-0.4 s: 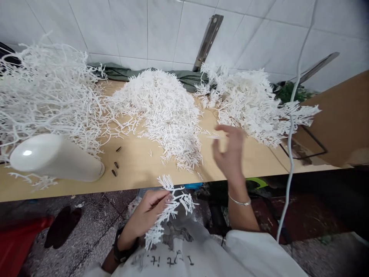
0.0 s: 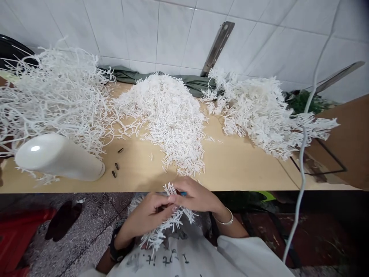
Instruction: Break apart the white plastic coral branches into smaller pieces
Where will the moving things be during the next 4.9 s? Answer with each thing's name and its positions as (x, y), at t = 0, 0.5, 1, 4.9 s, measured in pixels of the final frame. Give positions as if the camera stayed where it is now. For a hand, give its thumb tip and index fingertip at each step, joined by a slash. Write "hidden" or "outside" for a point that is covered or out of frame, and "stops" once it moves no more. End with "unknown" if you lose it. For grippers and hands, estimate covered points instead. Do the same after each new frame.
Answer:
white plastic coral branch: (170, 217) (178, 217) (169, 223) hidden
left hand: (176, 205)/(161, 214) (178, 202)/(166, 215) (173, 209)/(156, 220) (182, 195)/(180, 188)
right hand: (168, 199)/(182, 201) (190, 182)/(192, 204) (233, 151)/(224, 142) (183, 209)/(180, 214)

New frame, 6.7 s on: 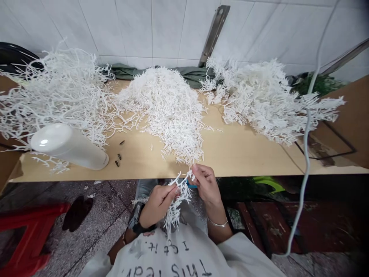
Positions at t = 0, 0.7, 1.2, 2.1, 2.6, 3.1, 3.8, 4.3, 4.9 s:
white plastic coral branch: (178, 198) (167, 201) (159, 184) (165, 186) (165, 188) (157, 192) (163, 189) (169, 192) (158, 190)
left hand: (176, 188)/(172, 202) (170, 189)/(157, 202) (159, 169)/(157, 182) (164, 171)/(162, 186) (169, 175)/(162, 192) (153, 178)/(147, 196) (164, 177)/(158, 192) (174, 183)/(162, 194) (156, 175)/(150, 190)
right hand: (192, 165)/(198, 180) (268, 131)/(255, 152) (192, 131)/(192, 127) (164, 172)/(172, 178) (178, 163)/(185, 183) (315, 151)/(274, 157) (166, 172)/(167, 177) (181, 167)/(184, 178) (200, 151)/(195, 147)

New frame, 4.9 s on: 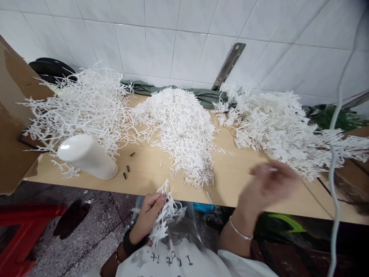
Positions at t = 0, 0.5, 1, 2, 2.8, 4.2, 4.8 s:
white plastic coral branch: (165, 212) (165, 209) (177, 220) (167, 214) (171, 217) (164, 212) (171, 205)
left hand: (165, 195)/(155, 210) (166, 191)/(160, 207) (179, 204)/(167, 216) (167, 194)/(160, 212) (172, 199)/(168, 218) (161, 193)/(161, 210) (164, 195)/(159, 213)
right hand: (215, 178)/(209, 172) (174, 203)/(178, 203) (193, 185)/(199, 207) (199, 174)/(195, 169) (185, 196)/(183, 196) (174, 197)/(174, 188) (186, 185)/(183, 192)

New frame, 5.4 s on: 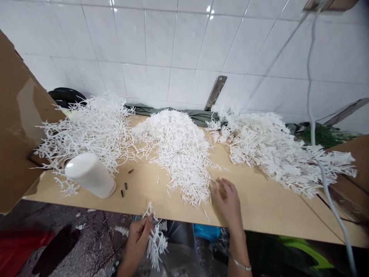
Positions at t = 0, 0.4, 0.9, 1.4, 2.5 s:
white plastic coral branch: (155, 235) (160, 253) (151, 267) outside (178, 272)
left hand: (152, 217)/(150, 237) (165, 243)/(157, 261) unknown
right hand: (216, 186)/(217, 181) (218, 185)/(217, 186) (246, 193)/(239, 193) (239, 226)/(227, 226) (228, 235)/(221, 250)

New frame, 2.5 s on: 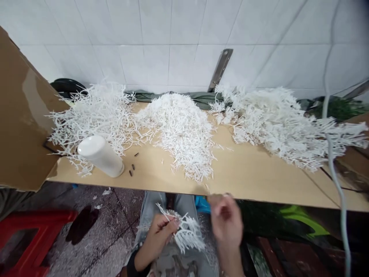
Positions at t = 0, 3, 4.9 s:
white plastic coral branch: (182, 229) (172, 226) (157, 214)
left hand: (177, 218)/(172, 234) (167, 223)/(168, 240) (150, 212)/(151, 232)

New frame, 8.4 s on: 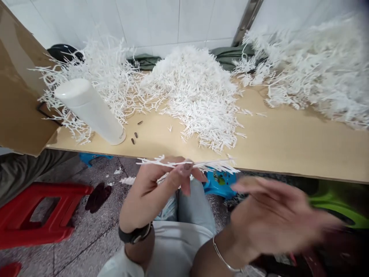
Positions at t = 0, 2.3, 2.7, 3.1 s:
white plastic coral branch: (190, 165) (122, 162) (121, 160) (124, 159)
left hand: (186, 168)/(203, 194) (114, 163)/(136, 167) (115, 157)/(139, 162) (109, 160)/(142, 163)
right hand: (259, 177)/(244, 160) (225, 131)/(230, 153) (241, 157)/(232, 164) (220, 169)/(214, 173)

